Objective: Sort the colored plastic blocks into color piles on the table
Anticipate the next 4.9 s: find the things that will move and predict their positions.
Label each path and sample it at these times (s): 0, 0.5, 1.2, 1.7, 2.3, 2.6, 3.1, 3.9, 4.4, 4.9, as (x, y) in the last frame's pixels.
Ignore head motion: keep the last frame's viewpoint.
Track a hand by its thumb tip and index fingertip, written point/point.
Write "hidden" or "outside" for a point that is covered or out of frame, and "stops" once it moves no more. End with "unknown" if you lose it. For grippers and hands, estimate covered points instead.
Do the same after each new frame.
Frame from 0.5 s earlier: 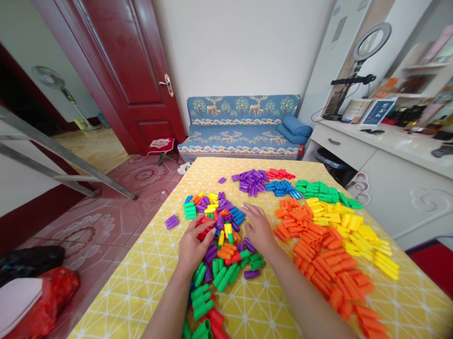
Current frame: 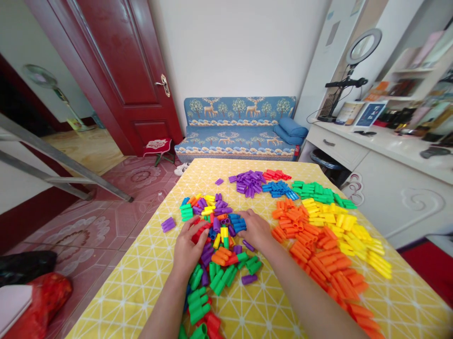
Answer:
blue plastic block: (239, 224) (232, 245) (280, 186) (279, 186) hidden hidden hidden hidden hidden hidden
blue plastic block: hidden (224, 236) (208, 232) (216, 228) (228, 237) (241, 219) (279, 186) hidden hidden hidden
blue plastic block: hidden (235, 218) (235, 218) (235, 218) (235, 218) (235, 218) (235, 218) (235, 218) (238, 222) (238, 239)
left hand: (207, 229)/(208, 223) (230, 238)/(233, 227) (213, 231)/(214, 224) (216, 233)/(216, 226) (224, 241)/(226, 234) (224, 240)/(226, 239) (223, 239)/(227, 240) (223, 236)/(228, 234) (235, 222)/(245, 219) (235, 236)/(240, 223)
right hand: (241, 232)/(237, 216) (225, 247)/(225, 246) (277, 179)/(279, 177) (276, 179)/(275, 178) (230, 241)/(227, 239) (246, 218)/(244, 214) (281, 180)/(281, 182) (229, 262)/(237, 235) (239, 252)/(240, 238) (240, 251)/(238, 237)

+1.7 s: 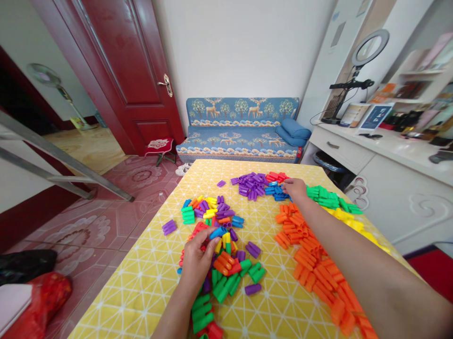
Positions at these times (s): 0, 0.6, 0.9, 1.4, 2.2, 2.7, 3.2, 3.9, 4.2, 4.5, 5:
blue plastic block: (218, 233) (231, 242) (244, 223) (282, 190) hidden hidden hidden hidden hidden hidden hidden
blue plastic block: (238, 222) (238, 222) (238, 222) (238, 222) (238, 222) (241, 226) (241, 245) (241, 258) (241, 250) (258, 241) (260, 239)
left hand: (218, 238)/(219, 231) (227, 246)/(228, 240) (227, 245)/(229, 245) (226, 245)/(229, 245) (226, 241)/(231, 239) (238, 226)/(248, 223) (238, 242)/(243, 228) (237, 261)/(245, 268) (232, 256)/(243, 263) (255, 287)/(260, 274) (235, 263)/(244, 262)
right hand: (280, 182)/(279, 181) (233, 247)/(230, 244) (250, 223)/(248, 219) (284, 183)/(285, 185) (232, 268)/(239, 240) (242, 258)/(243, 243) (243, 257)/(241, 242) (246, 257)/(240, 250) (246, 256)/(244, 248) (261, 247)/(260, 245) (265, 244)/(264, 240)

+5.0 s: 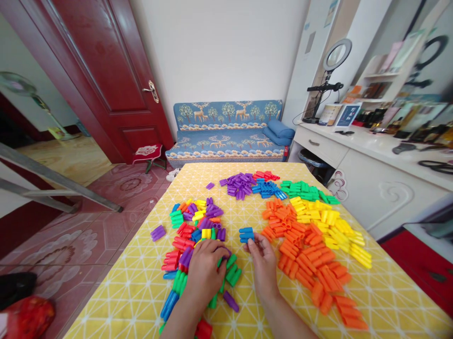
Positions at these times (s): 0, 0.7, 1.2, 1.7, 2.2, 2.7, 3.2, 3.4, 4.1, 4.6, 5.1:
blue plastic block: (246, 234) (283, 192) hidden hidden hidden hidden hidden hidden hidden hidden hidden
green plastic blocks: hidden hidden hidden hidden hidden hidden hidden (224, 274) (225, 254) (226, 259) (229, 255)
red plastic block: hidden hidden hidden (212, 276) (212, 276) (212, 276) (212, 276) (213, 277) (212, 260) (209, 260) (207, 262)
left hand: (224, 261)/(231, 258) (227, 256)/(234, 254) (228, 256)/(235, 253) (210, 239)/(217, 236) (192, 210)/(188, 200) (190, 221)/(192, 219) (210, 278)/(215, 258) (214, 294)/(220, 250) (221, 259)/(223, 243) (221, 263)/(219, 258) (224, 264)/(223, 252)
right hand: (250, 239)/(250, 235) (283, 178)/(284, 180) (269, 193)/(271, 188) (232, 257)/(231, 239) (235, 255)/(232, 241) (235, 255)/(230, 243) (236, 267)/(226, 246) (234, 279)/(221, 249) (223, 266)/(225, 240) (220, 270)/(228, 262) (231, 261)/(231, 247)

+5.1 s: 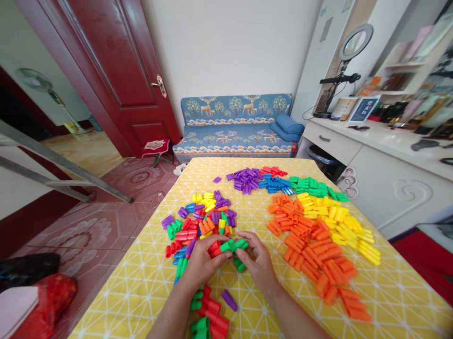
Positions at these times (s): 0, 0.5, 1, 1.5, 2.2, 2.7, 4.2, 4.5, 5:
green plastic blocks: (236, 245) (250, 241) (238, 250) (242, 243) (258, 228) (291, 180) hidden hidden hidden
green plastic block: hidden hidden hidden (242, 263) (242, 263) (242, 263) (244, 265) (247, 256) (250, 250)
left hand: (231, 252)/(230, 242) (227, 249)/(224, 244) (220, 253)/(230, 246) (222, 244)/(226, 241) (223, 244)/(226, 243) (222, 242)/(225, 242) (223, 244)/(227, 243) (225, 248)/(227, 251) (233, 285)/(236, 265)
right hand: (238, 249)/(238, 237) (249, 240)/(249, 237) (230, 257)/(231, 242) (239, 243)/(238, 240) (259, 225)/(259, 221) (284, 178)/(284, 179) (243, 265)/(230, 247) (244, 261)/(241, 240) (248, 255)/(246, 242)

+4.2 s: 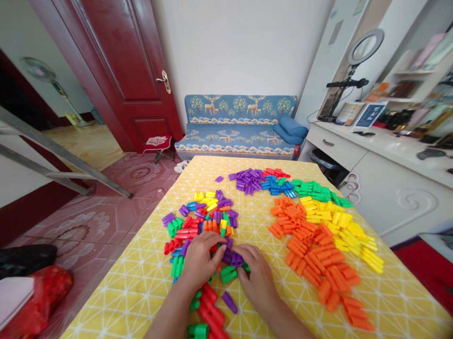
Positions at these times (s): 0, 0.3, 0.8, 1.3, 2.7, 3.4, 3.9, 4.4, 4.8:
green plastic block: (245, 267) (249, 258) (251, 252) (254, 248) (252, 247) (309, 188) (317, 191) (323, 193) hidden
left hand: (225, 245)/(228, 244) (227, 249)/(229, 252) (234, 288)/(238, 267) (230, 270)/(224, 268) (230, 257)/(229, 261) (230, 255)/(230, 258) stops
right hand: (244, 267)/(232, 248) (245, 263)/(242, 242) (249, 257)/(247, 244) (258, 248)/(258, 240) (255, 245)/(257, 244) (309, 191)/(310, 188) unknown

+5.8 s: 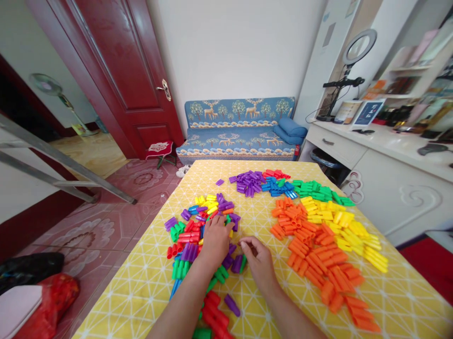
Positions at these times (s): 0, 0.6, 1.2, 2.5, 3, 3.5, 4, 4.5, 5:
green plastic block: (228, 221) (242, 242) (240, 245) (291, 207) (327, 185) (323, 188) hidden hidden hidden
left hand: (228, 234)/(235, 225) (226, 244)/(234, 246) (235, 250)/(239, 236) (232, 250)/(240, 246) (232, 251)/(239, 246) (233, 251)/(239, 247) (232, 251)/(239, 247) (232, 249)/(239, 246) (225, 214)/(233, 199)
right hand: (242, 242)/(239, 243) (241, 246)/(240, 237) (246, 245)/(242, 248) (292, 209)/(290, 210) (325, 183)/(329, 183) (322, 176)/(325, 174) (315, 187)/(313, 178) (247, 241)/(244, 227) (243, 251)/(242, 238)

